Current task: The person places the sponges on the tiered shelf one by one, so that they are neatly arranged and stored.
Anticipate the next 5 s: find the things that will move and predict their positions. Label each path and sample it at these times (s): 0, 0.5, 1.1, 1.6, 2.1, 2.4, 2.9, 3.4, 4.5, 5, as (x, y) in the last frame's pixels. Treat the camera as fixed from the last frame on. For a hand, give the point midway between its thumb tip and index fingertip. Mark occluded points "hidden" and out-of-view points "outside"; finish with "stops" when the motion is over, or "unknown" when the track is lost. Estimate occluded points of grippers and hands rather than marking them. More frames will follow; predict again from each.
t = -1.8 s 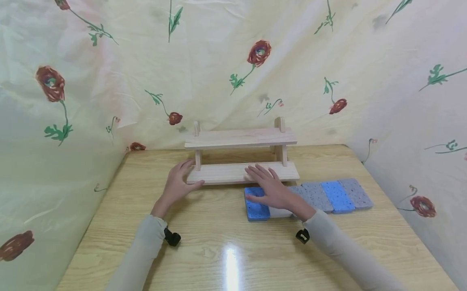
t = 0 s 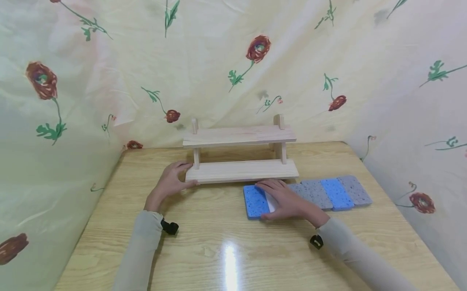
blue speckled sponge: (256, 201) (256, 202) (254, 203) (249, 206) (247, 206) (249, 201) (248, 192) (241, 172) (228, 141) (221, 133)
right hand: (265, 201) (266, 203) (265, 205) (260, 207) (259, 207) (260, 203) (260, 193) (254, 173) (240, 143) (232, 134)

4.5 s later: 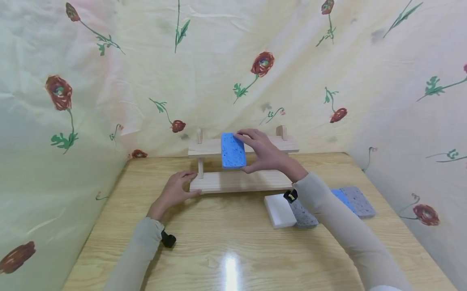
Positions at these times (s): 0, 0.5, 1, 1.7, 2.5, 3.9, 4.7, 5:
blue speckled sponge: (233, 150) (226, 142) (221, 140) (215, 142) stops
right hand: (245, 153) (237, 144) (231, 142) (225, 142) (222, 144) (223, 144) (229, 146) (235, 154)

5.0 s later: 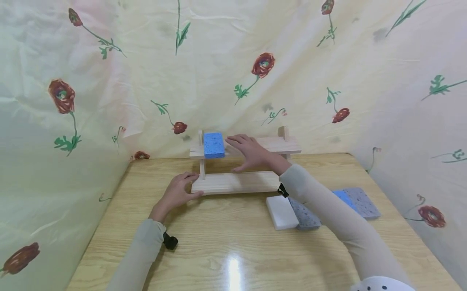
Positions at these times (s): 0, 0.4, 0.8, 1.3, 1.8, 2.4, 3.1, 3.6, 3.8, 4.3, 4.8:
white sponge: (282, 212) (282, 212) (282, 212) (282, 212) (282, 212) (282, 211) (280, 211) (276, 213) (275, 213) (271, 212) (269, 209)
right hand: (236, 155) (246, 166) (260, 180) (279, 198) (290, 209) (293, 209) (292, 210) (289, 211) (287, 211) (284, 209) (281, 206)

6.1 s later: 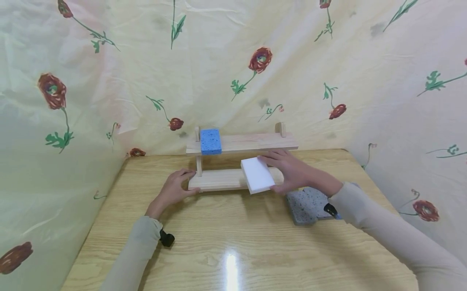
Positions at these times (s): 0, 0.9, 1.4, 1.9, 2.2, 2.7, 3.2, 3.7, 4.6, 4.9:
white sponge: (258, 175) (250, 152) (245, 145) (241, 139) (239, 138) (235, 138) (233, 139) stops
right hand: (272, 172) (265, 151) (260, 143) (255, 138) (253, 138) (249, 137) (246, 138) stops

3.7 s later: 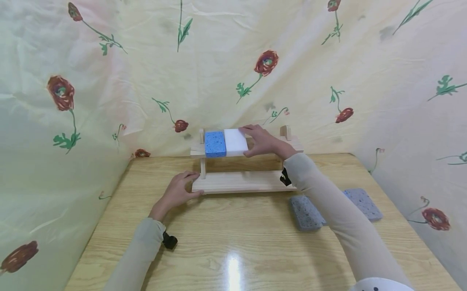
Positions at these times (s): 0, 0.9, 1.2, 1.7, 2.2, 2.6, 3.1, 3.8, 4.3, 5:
right hand: (249, 141) (249, 142) (249, 142) (248, 143) (251, 143) (257, 147) (271, 158) (290, 180) (301, 196) (311, 210)

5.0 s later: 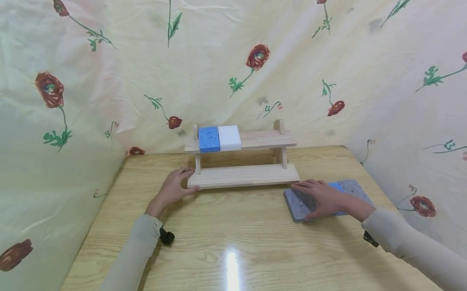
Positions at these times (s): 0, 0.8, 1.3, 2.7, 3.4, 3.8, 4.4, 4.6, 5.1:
gray speckled sponge: (298, 205) (299, 205) (299, 204) (290, 203) (285, 197) (281, 190) (279, 184) (278, 181) (276, 173)
right hand: (305, 202) (311, 204) (311, 204) (302, 202) (298, 195) (295, 187) (292, 182) (292, 179) (289, 171)

